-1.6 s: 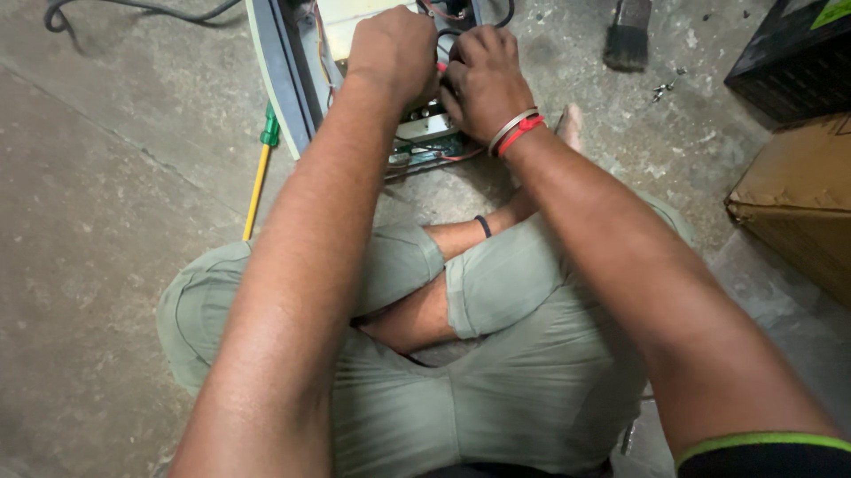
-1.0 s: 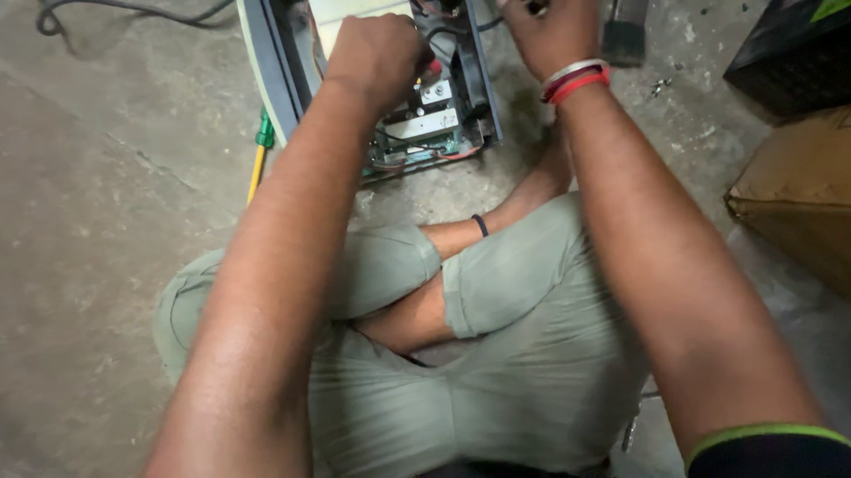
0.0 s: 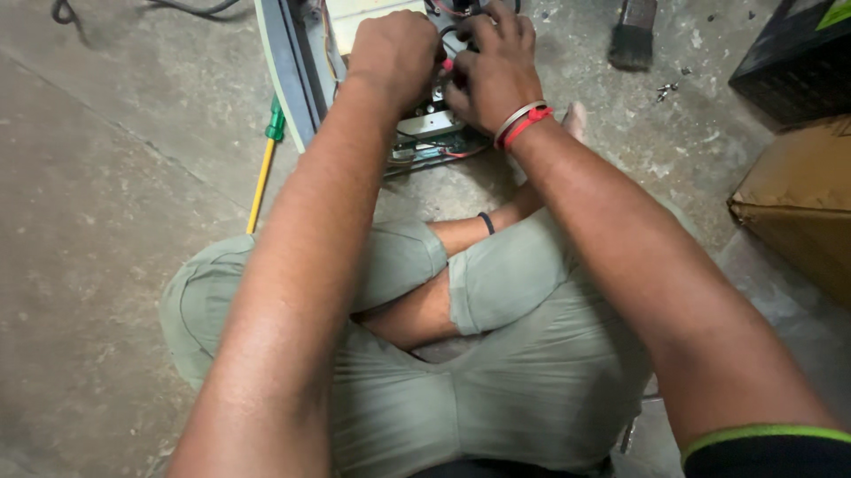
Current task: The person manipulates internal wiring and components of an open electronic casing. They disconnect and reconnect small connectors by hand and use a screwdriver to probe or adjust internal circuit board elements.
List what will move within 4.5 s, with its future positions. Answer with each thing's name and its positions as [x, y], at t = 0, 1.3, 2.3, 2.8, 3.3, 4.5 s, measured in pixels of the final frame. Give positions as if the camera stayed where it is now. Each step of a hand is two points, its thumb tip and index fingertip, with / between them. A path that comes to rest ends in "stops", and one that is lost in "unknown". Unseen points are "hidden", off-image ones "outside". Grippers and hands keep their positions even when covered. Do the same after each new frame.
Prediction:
left hand: [427, 58]/[421, 55] [424, 76]/[442, 66] [418, 83]/[415, 64] unknown
right hand: [453, 89]/[458, 74] [457, 82]/[456, 71] [442, 84]/[460, 69] [439, 72]/[459, 66] [437, 71]/[458, 60] [453, 88]/[456, 63]

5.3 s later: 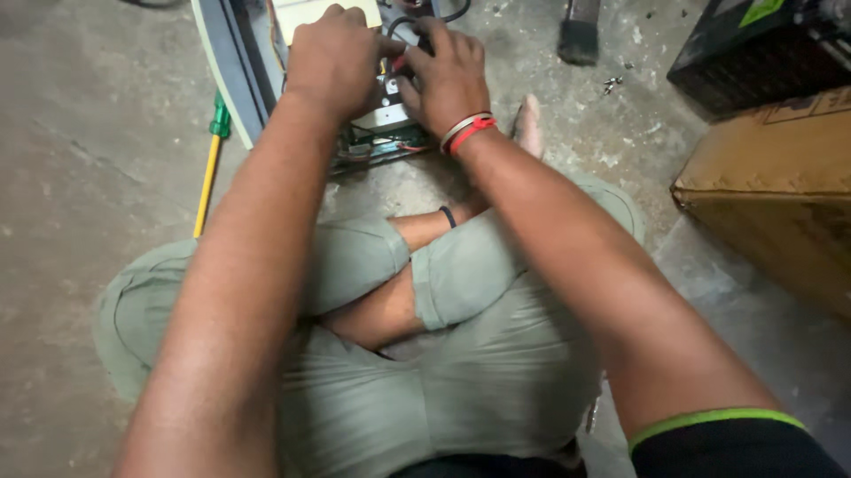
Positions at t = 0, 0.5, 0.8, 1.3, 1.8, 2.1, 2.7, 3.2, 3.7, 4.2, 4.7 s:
left hand: [372, 78]/[398, 55] [376, 75]/[400, 55] [374, 73]/[400, 52] [378, 76]/[401, 43] [343, 57]/outside [358, 84]/[372, 29] [345, 96]/[360, 51] [347, 93]/[362, 57] [350, 90]/[362, 53] [348, 92]/[361, 50] [349, 87]/[352, 67]
right hand: [403, 83]/[406, 65] [403, 80]/[408, 64] [403, 80]/[409, 64] [444, 22]/[459, 12] [627, 67]/[625, 63] [622, 38]/[621, 22] [393, 88]/[386, 74] [392, 90]/[378, 81] [381, 98]/[369, 82] [379, 90]/[370, 75] [380, 88]/[376, 81]

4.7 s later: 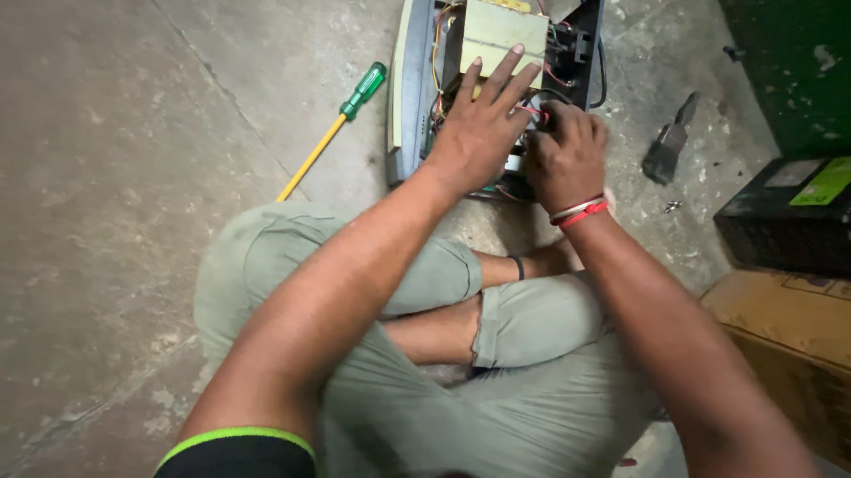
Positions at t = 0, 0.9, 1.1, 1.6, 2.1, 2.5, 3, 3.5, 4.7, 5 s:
red wire with red-sleeved terminal: [541, 117] [530, 107] [527, 108] [522, 109] [515, 105] [521, 113] stops
thick black cable: [552, 92] [540, 87] [538, 89] [535, 89] [541, 88] [535, 89] stops
left hand: [511, 131]/[521, 117] [483, 121]/[485, 100] [505, 164]/[512, 144] [480, 120]/[481, 98] [514, 143]/[524, 120] [526, 141]/[523, 128] stops
right hand: [532, 142]/[534, 136] [531, 137]/[539, 135] [530, 139]/[538, 132] [528, 140]/[536, 137] [529, 140]/[530, 126] [537, 141]/[533, 128] [541, 131]/[540, 120] stops

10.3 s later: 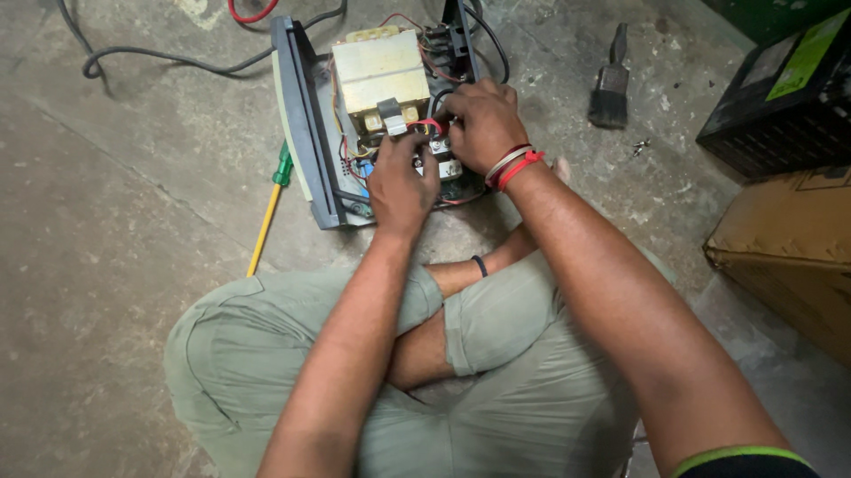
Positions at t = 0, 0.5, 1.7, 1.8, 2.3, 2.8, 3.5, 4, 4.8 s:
green-handled screwdriver with yellow shaft: [273, 202] [273, 202] [273, 202] [273, 202] [177, 123] [511, 71] [450, 90] [445, 98] [439, 101]
left hand: [434, 150]/[422, 138] [436, 153]/[424, 136] [337, 135]/[324, 148] [274, 155]/[269, 168] [179, 127]/[177, 125] [476, 115]/[473, 83] [451, 131]/[456, 107] [458, 127]/[458, 109] [460, 133]/[443, 119]
right hand: [456, 127]/[447, 118] [457, 126]/[447, 121] [453, 121]/[442, 105] [456, 114]/[444, 97] [472, 68]/[470, 49] [499, 64]/[494, 40] [475, 87]/[476, 53] [460, 92]/[467, 57] [467, 94]/[452, 56]

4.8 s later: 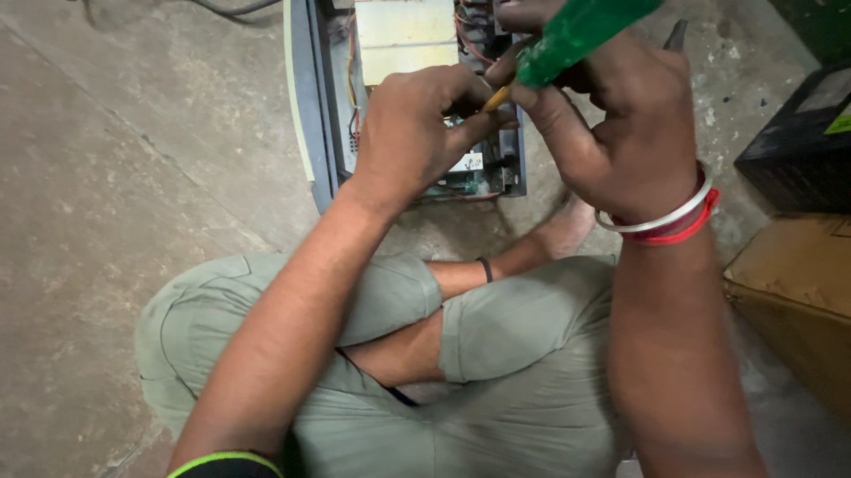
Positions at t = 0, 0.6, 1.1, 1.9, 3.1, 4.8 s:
green-handled screwdriver with yellow shaft: [501, 96] [516, 63] [517, 67] [513, 58] [513, 50] [612, 109]
left hand: [506, 119]/[488, 99] [483, 117]/[484, 94] [477, 128]/[484, 100] [498, 114]/[473, 112] [479, 116]/[481, 101] [547, 111]/[556, 65]
right hand: [531, 81]/[523, 29] [484, 79]/[487, 49] [477, 80]/[485, 49] [501, 70]/[493, 48] [489, 70]/[492, 44] [645, 74]/[639, 72]

